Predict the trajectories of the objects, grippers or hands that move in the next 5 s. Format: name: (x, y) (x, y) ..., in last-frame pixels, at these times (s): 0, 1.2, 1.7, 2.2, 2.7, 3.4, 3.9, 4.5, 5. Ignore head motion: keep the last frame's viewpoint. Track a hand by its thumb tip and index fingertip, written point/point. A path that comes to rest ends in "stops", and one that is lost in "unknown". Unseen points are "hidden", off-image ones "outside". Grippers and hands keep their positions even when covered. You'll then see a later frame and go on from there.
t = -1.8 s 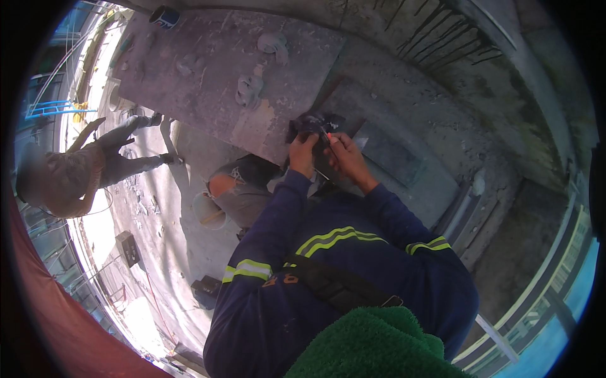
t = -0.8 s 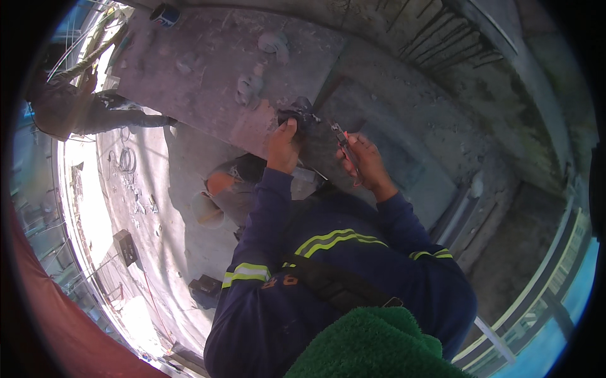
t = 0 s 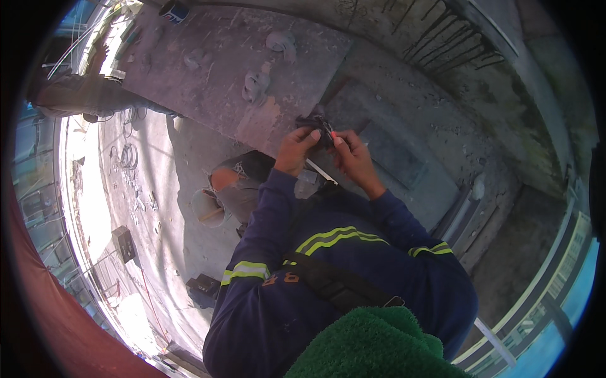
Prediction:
orange utility knife: (334, 138) (338, 139) (330, 148) (336, 146) (334, 148) (335, 154) (341, 155) (346, 153) (330, 154)
black cloth rag: (315, 129) (315, 128) (305, 127) (298, 128) (307, 127) (311, 141) (294, 132) (306, 137) (303, 133)
left hand: (315, 131)/(321, 128) (309, 130)/(316, 131) (292, 120)/(303, 123) (294, 131)/(303, 126) (309, 130)/(302, 133) (316, 150)/(307, 147) (291, 134)/(285, 136) (305, 146)/(304, 144) (304, 140)/(307, 135)
right hand: (338, 139)/(332, 140) (344, 138)/(336, 143) (335, 149)/(330, 152) (335, 153)/(341, 138) (334, 156)/(337, 143) (336, 158)/(342, 156) (345, 162)/(347, 156) (347, 158)/(351, 150) (328, 153)/(334, 149)

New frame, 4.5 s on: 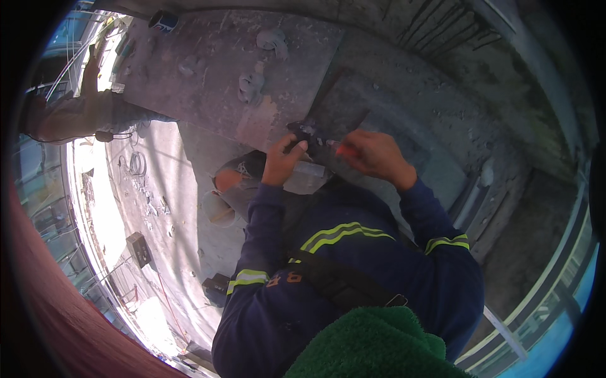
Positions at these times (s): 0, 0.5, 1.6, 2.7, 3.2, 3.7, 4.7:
orange utility knife: (345, 149) (327, 151) (342, 156) (331, 144) stops
left hand: (304, 144)/(303, 142) (302, 139)/(305, 133) (293, 137)/(300, 131) (313, 143)/(317, 136) (311, 139)/(315, 137) (296, 135)/(294, 135) (310, 145)/(310, 143)
right hand: (345, 154)/(349, 146) (326, 151)/(331, 146) (346, 143)/(336, 147) (333, 142)/(330, 145) (329, 149)/(333, 145) (335, 149)/(336, 148) (332, 154)/(335, 150)

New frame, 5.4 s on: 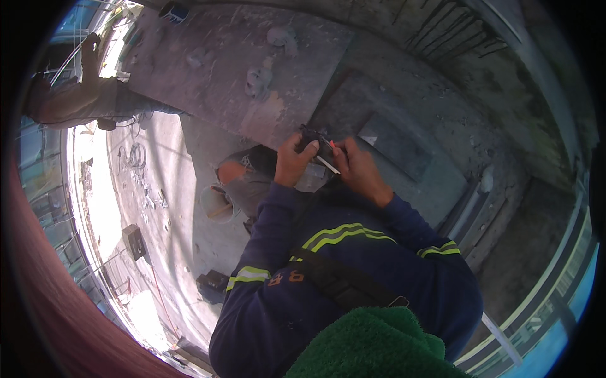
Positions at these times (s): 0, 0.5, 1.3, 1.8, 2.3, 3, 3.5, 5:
black cloth rag: (313, 138) (300, 133) (316, 140) (315, 139) (309, 137) stops
left hand: (315, 143)/(314, 141) (301, 137)/(300, 135) (308, 140)/(316, 137) (313, 143)/(317, 140) (297, 130)/(309, 130) (313, 142)/(313, 130) (312, 142)/(311, 132) (311, 137)/(310, 127)

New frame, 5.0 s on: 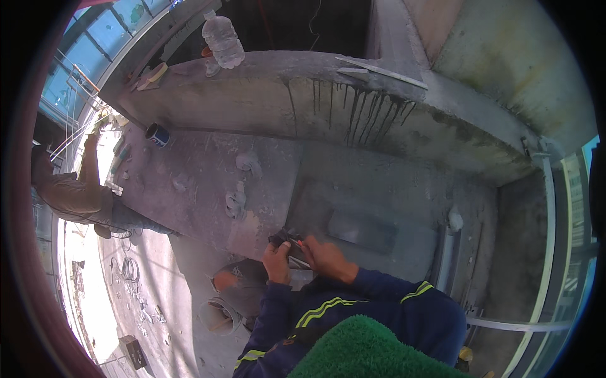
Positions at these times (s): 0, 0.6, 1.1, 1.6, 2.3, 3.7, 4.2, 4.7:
orange utility knife: (302, 245) (309, 230) (302, 237) (307, 241) (322, 233) (367, 212) stops
black cloth rag: (284, 240) (276, 226) (284, 230) (270, 229) (284, 235) (418, 24) (412, 45) (412, 45)
left hand: (286, 244)/(285, 236) (273, 235)/(272, 225) (286, 235)/(283, 225) (274, 233)/(269, 226) (285, 253)/(281, 250) (286, 255)/(281, 244) (207, 259)/(211, 266) (201, 253)/(201, 256)
right hand: (302, 249)/(307, 246) (312, 234)/(312, 233) (305, 240)/(306, 240) (312, 243)/(313, 238) (321, 237)/(325, 232) (425, 39)/(433, 30) (428, 71)/(430, 69) (425, 69)/(427, 71)

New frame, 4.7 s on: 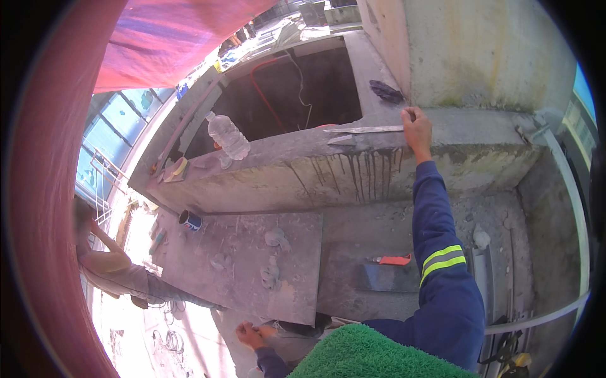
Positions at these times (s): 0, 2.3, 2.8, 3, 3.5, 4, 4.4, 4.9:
left hand: (244, 322)/(244, 324) outside outside outside outside (247, 347)/(269, 352) (249, 331)/(277, 342) outside

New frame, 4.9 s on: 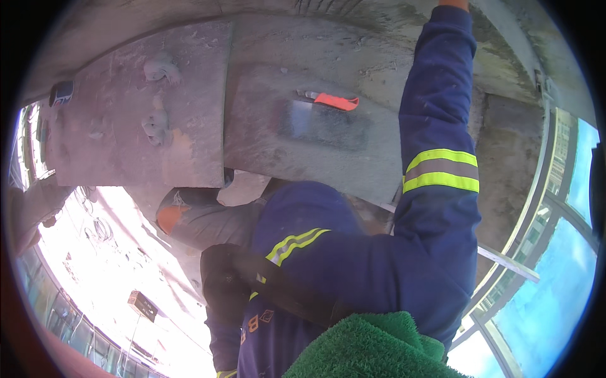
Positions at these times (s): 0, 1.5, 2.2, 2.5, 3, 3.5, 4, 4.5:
left hand: (237, 278)/(245, 284) (232, 298)/(233, 298) (212, 267)/(195, 261) (201, 219)/(170, 230) (209, 214)/(174, 232) stops

